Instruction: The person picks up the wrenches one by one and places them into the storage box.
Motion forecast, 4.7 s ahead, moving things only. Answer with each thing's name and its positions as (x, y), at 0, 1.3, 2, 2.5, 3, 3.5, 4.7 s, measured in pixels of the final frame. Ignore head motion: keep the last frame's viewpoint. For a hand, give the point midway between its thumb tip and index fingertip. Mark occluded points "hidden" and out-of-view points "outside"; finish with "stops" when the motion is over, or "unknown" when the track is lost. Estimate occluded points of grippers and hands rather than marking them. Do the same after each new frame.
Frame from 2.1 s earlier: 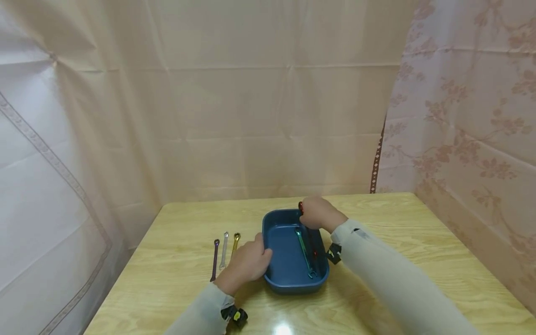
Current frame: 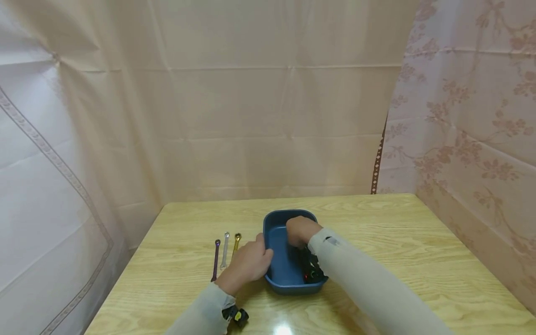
right hand: (297, 240) (298, 243) (296, 239) (297, 238) (297, 238) (301, 231) (319, 238)

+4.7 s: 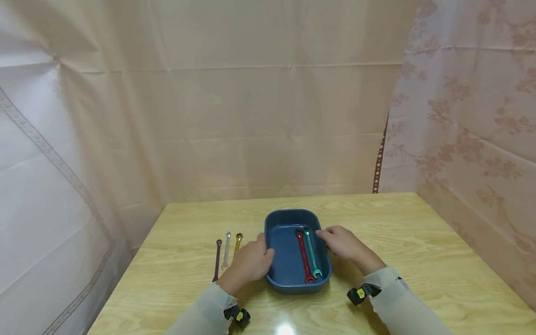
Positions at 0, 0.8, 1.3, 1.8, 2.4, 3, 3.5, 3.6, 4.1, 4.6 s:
left hand: (268, 241) (269, 242) (270, 241) (268, 239) (253, 230) (231, 248) (232, 254) stops

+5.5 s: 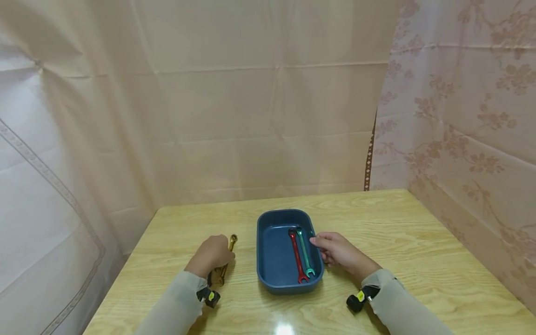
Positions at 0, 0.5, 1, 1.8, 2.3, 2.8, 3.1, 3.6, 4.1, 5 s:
gold wrench: (228, 259) (228, 260) (228, 259) (232, 247) (236, 240) (242, 235) (250, 233) (262, 232) (270, 236) (279, 242)
left hand: (230, 257) (229, 254) (229, 254) (230, 242) (235, 234) (241, 229) (249, 227) (261, 227) (269, 230) (282, 234)

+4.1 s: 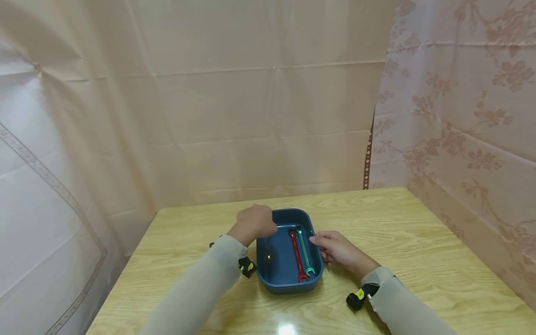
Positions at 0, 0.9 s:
left hand: (269, 230) (282, 233)

